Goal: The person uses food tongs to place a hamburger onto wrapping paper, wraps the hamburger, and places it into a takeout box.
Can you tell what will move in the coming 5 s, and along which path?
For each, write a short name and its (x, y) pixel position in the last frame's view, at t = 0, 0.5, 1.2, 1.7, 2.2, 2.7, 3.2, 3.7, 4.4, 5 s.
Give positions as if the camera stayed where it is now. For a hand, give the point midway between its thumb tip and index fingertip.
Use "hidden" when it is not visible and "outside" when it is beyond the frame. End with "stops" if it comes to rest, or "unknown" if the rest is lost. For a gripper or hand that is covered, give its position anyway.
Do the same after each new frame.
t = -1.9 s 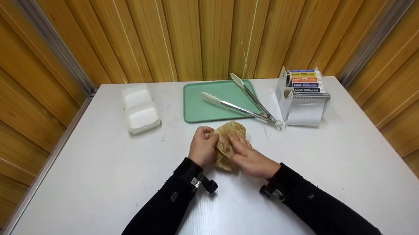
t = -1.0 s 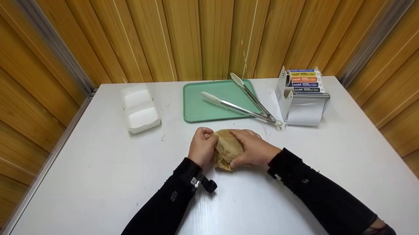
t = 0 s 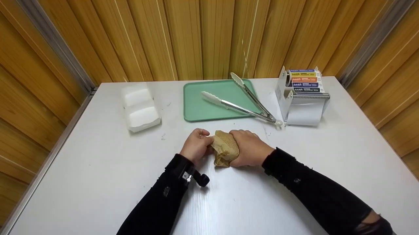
left hand: (215, 139) (232, 150) (231, 148) (231, 149) (236, 159) (239, 150) stops
right hand: (233, 154) (231, 153) (228, 154) (226, 149) (231, 148) (233, 149) (275, 112) (325, 111) (316, 117) (318, 120)

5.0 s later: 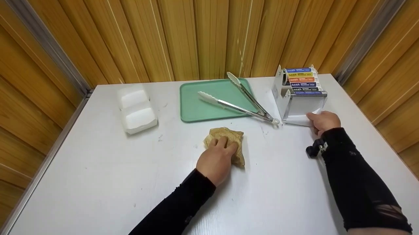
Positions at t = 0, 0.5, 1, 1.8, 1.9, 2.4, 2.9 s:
blue label sticker: (308, 93) (308, 93) (303, 93) (300, 92) (301, 91) (302, 88) (302, 87)
right hand: (315, 118) (318, 118) (308, 95) (307, 93) (309, 92) (311, 90) (314, 88)

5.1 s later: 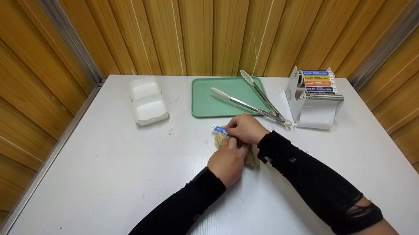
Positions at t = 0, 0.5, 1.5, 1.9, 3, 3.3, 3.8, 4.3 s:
blue label sticker: (223, 131) (222, 131) (222, 130) (225, 131) (232, 133) (232, 131) (234, 129) (238, 131)
left hand: (247, 150) (246, 154) (244, 155) (244, 153) (238, 139) (238, 139) (238, 136) (240, 143)
right hand: (230, 134) (234, 138) (232, 136) (242, 140) (237, 148) (237, 144) (239, 142) (241, 145)

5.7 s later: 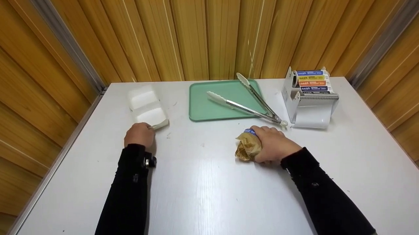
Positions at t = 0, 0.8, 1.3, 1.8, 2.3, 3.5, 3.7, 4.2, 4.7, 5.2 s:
hamburger wrapped in brown paper: (250, 145) (252, 144) (254, 143) (253, 143) (253, 143) (264, 140) (265, 140) (265, 135) (244, 140) (231, 145)
white and green clamshell takeout box: (147, 108) (147, 129) (160, 138) (175, 143) (190, 144) (231, 135) stops
blue label sticker: (250, 132) (252, 131) (254, 131) (254, 130) (254, 130) (265, 127) (266, 127) (266, 122) (244, 126) (229, 131)
left hand: (156, 131) (174, 152) (187, 161) (198, 172) (207, 177) (221, 170) (224, 168) (227, 161) (229, 148) (225, 149)
right hand: (257, 146) (259, 144) (260, 144) (261, 145) (260, 145) (270, 141) (271, 141) (271, 136) (248, 141) (230, 148)

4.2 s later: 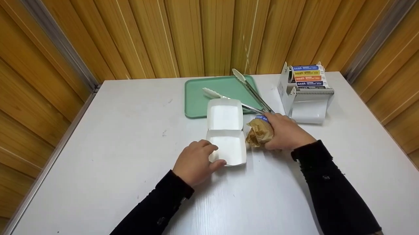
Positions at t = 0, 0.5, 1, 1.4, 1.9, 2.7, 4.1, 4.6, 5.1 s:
hamburger wrapped in brown paper: (261, 131) (241, 136) (227, 141) (223, 145) (225, 148) (224, 151) (228, 148) (231, 146) (231, 145)
blue label sticker: (262, 118) (240, 122) (226, 127) (220, 132) (220, 136) (220, 140) (221, 138) stops
left hand: (224, 158) (226, 144) (221, 145) (220, 147) (221, 149) (222, 153) (225, 163) (227, 159) (227, 157)
right hand: (267, 132) (245, 137) (227, 144) (225, 148) (228, 151) (223, 152) (233, 151) (250, 116) (247, 115)

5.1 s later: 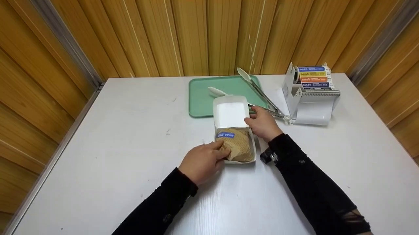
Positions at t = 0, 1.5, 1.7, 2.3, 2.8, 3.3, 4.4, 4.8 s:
hamburger wrapped in brown paper: (235, 145) (233, 135) (233, 136) (231, 140) (231, 143) hidden hidden hidden
blue label sticker: (226, 135) (221, 122) hidden hidden hidden hidden hidden hidden
left hand: (231, 157) (225, 143) (223, 142) (222, 132) (223, 135) (223, 136) (219, 139) (219, 139)
right hand: (252, 115) (249, 116) (250, 118) (248, 126) (246, 131) (245, 133) (243, 136) (243, 136)

